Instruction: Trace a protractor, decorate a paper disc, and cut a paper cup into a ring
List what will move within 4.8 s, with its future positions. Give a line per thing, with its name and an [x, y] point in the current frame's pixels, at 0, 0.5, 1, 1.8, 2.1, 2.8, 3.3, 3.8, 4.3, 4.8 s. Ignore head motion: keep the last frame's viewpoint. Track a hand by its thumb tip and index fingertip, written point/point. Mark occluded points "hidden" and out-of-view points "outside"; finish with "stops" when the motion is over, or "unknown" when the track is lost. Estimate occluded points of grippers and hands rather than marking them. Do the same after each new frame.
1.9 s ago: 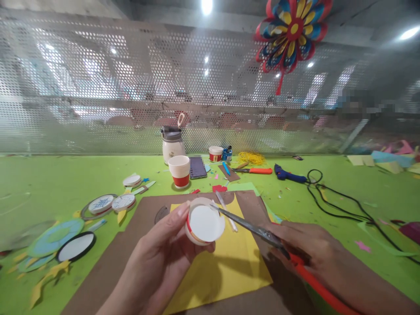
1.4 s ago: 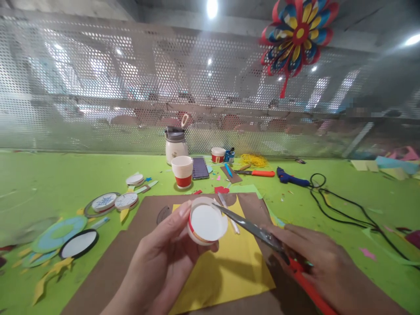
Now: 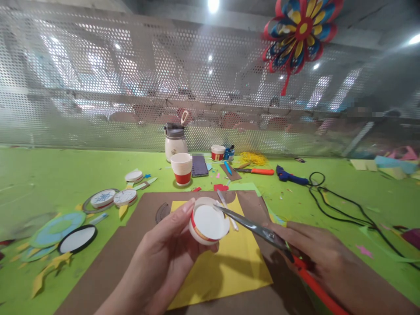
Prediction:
cut-down paper cup base: [209, 221] [200, 215] [250, 263] [254, 264] [255, 267] [234, 241] [203, 214] [207, 214] [211, 222] [216, 226]
large scissors with red and yellow handles: [277, 241] [277, 238] [272, 223] [285, 230] [284, 217] [285, 218] [282, 241] [281, 238] [279, 232] [280, 230]
left hand: [200, 201]/[214, 202] [196, 199]/[205, 198] [246, 236]/[257, 245] [247, 238]/[261, 244] [247, 240]/[261, 252] [224, 220]/[228, 214] [190, 198]/[201, 193] [192, 201]/[199, 193] [198, 210]/[205, 198] [207, 223]/[207, 202]
right hand: [303, 247]/[269, 234] [286, 245]/[262, 233] [262, 249]/[249, 220] [267, 250]/[263, 229] [272, 254]/[266, 229] [277, 229]/[267, 212] [272, 246]/[272, 250] [274, 243]/[267, 242] [294, 239]/[271, 233] [305, 236]/[270, 221]

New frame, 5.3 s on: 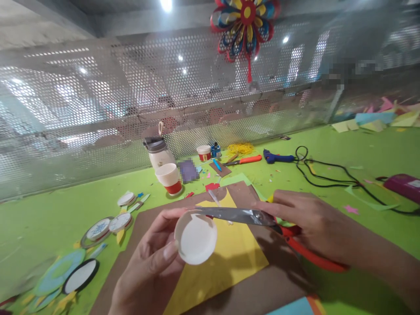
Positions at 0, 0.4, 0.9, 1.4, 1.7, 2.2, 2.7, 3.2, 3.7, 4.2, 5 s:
cut-down paper cup base: [196, 237] [195, 238] [192, 237] [197, 241] [196, 241] [195, 240] [195, 240] [193, 240] [187, 246] [190, 233] [234, 246]
large scissors with red and yellow handles: [266, 219] [265, 219] [264, 219] [264, 221] [265, 221] [265, 222] [265, 224] [266, 225] [263, 219] [271, 202] [257, 213]
left hand: [183, 240]/[188, 217] [183, 240]/[189, 216] [176, 236]/[190, 215] [184, 238]/[195, 217] [180, 238]/[191, 216] [177, 230]/[191, 215] [177, 227]/[191, 216] [175, 226]/[192, 215] [171, 228]/[190, 217] [175, 222]/[187, 212] [239, 256]/[228, 228]
right hand: [286, 215]/[254, 210] [285, 216]/[254, 211] [282, 218]/[255, 213] [282, 219]/[253, 214] [284, 220]/[255, 215] [284, 219]/[257, 218] [282, 221]/[256, 218] [281, 222]/[257, 218] [276, 219]/[258, 220] [263, 211]/[257, 202] [241, 240]/[238, 216]

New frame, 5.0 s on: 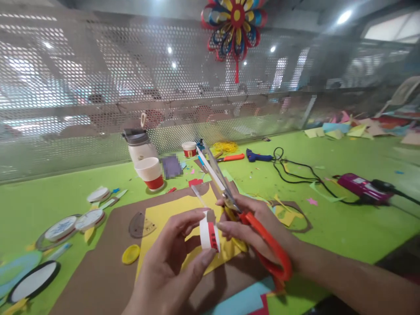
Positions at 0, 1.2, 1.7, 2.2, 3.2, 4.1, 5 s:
cut-down paper cup base: [209, 235] [223, 240] [170, 210] [169, 212] [169, 216] [165, 209] [169, 208]
large scissors with red and yellow handles: [233, 205] [228, 211] [234, 220] [240, 229] [244, 226] hidden [234, 225]
left hand: [213, 243]/[205, 218] [229, 247]/[222, 225] [173, 216]/[170, 195] [172, 220]/[167, 197] [174, 225]/[170, 195] [172, 219]/[161, 198] [174, 218]/[163, 198]

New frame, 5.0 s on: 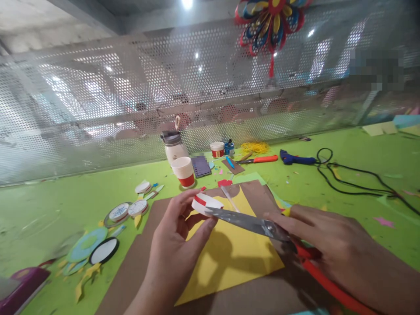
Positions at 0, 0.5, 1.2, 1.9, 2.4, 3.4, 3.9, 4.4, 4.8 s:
cut-down paper cup base: [207, 205] [210, 208] [208, 206] [209, 207] [210, 208] [206, 206] [206, 205] [201, 204] [199, 203]
large scissors with red and yellow handles: [276, 232] [280, 233] [277, 233] [280, 234] [281, 234] [287, 196] [289, 202] [281, 200] [274, 199]
left hand: [213, 215]/[202, 195] [216, 217]/[205, 196] [216, 216]/[201, 196] [217, 216]/[203, 196] [217, 217]/[205, 198] [215, 210]/[199, 194] [212, 210]/[203, 191] [209, 209]/[194, 191] [208, 209]/[195, 188]

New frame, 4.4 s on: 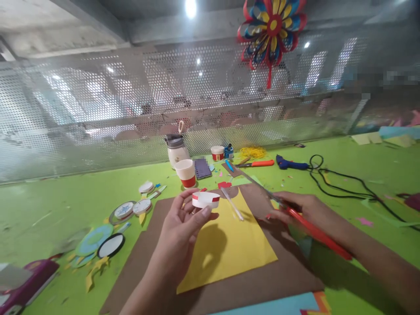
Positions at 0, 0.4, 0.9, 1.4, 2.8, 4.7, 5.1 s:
cut-down paper cup base: [206, 200] [204, 200] [204, 196] [205, 195] [211, 200] [194, 206] [194, 206]
large scissors with red and yellow handles: [275, 200] [270, 199] [261, 197] [261, 201] [266, 212] [260, 238] [255, 246]
left hand: [214, 204]/[199, 190] [213, 204]/[200, 187] [199, 197]/[199, 182] [200, 194]/[206, 190] [206, 202]/[202, 202] [198, 195]/[191, 195] [198, 196]/[192, 198]

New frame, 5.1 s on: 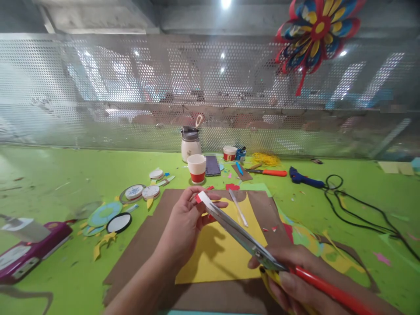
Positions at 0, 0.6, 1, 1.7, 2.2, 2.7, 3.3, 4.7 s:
large scissors with red and yellow handles: [264, 256] [264, 257] [264, 259] [263, 260] [263, 260] [260, 260] [260, 263] [262, 265]
right hand: [277, 275]/[251, 269] [275, 269]/[253, 269] [275, 269]/[254, 269] [271, 272]/[251, 271] [269, 273]/[247, 273] [268, 274]/[245, 277] [266, 277]/[246, 282] [265, 279]/[247, 284]

